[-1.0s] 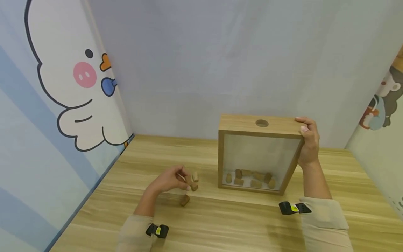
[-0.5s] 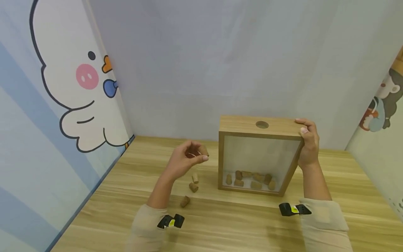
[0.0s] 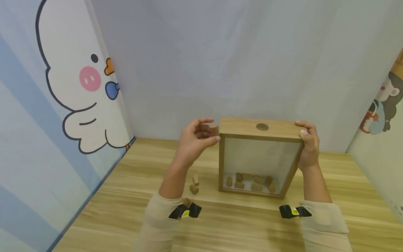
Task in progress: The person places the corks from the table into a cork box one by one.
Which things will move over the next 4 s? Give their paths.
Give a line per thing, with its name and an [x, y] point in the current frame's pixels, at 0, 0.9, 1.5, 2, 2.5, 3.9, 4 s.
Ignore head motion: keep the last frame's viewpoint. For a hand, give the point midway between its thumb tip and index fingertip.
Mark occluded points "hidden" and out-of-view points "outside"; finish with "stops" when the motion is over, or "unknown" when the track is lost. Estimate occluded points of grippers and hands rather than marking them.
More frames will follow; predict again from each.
tan cork: [215, 130] [261, 120] hidden hidden hidden hidden hidden
left hand: [214, 130] [257, 122] [252, 128] [224, 156] [202, 176] [188, 198] [190, 196]

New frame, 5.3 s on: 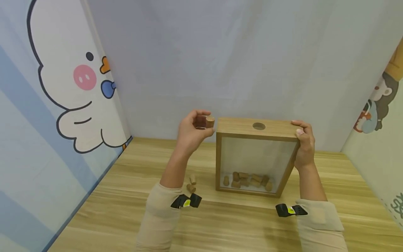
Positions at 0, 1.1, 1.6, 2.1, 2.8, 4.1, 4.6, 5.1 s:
brown cork: [210, 122] [262, 118] hidden hidden hidden hidden hidden hidden
pale cork: [193, 179] hidden hidden hidden hidden [198, 170] [202, 160] [210, 150]
left hand: [210, 123] [258, 121] [244, 130] [224, 153] [201, 174] [199, 167] [202, 158] [209, 148]

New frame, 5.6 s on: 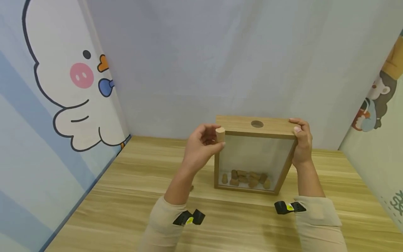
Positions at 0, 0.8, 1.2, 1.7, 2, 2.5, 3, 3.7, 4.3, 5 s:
pale cork: [220, 135] [248, 114] [259, 115] hidden hidden hidden hidden hidden hidden hidden
brown cork: [191, 188] [191, 188] [191, 188] [191, 188] [191, 188] [191, 188] [191, 188] [191, 188] [188, 187] [191, 179]
left hand: [219, 135] [245, 116] [254, 117] [254, 119] [247, 128] [230, 149] [210, 169] [189, 178] [187, 185] [192, 176]

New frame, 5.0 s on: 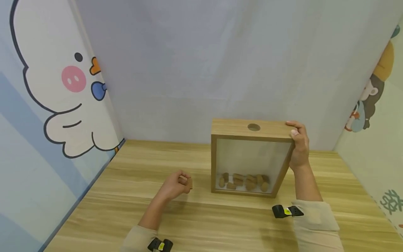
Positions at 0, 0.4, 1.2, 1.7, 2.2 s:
brown cork: [190, 183] [200, 171] [217, 146] [238, 127] [254, 120]
left hand: [189, 180] [200, 170] [217, 146] [236, 126] [250, 121]

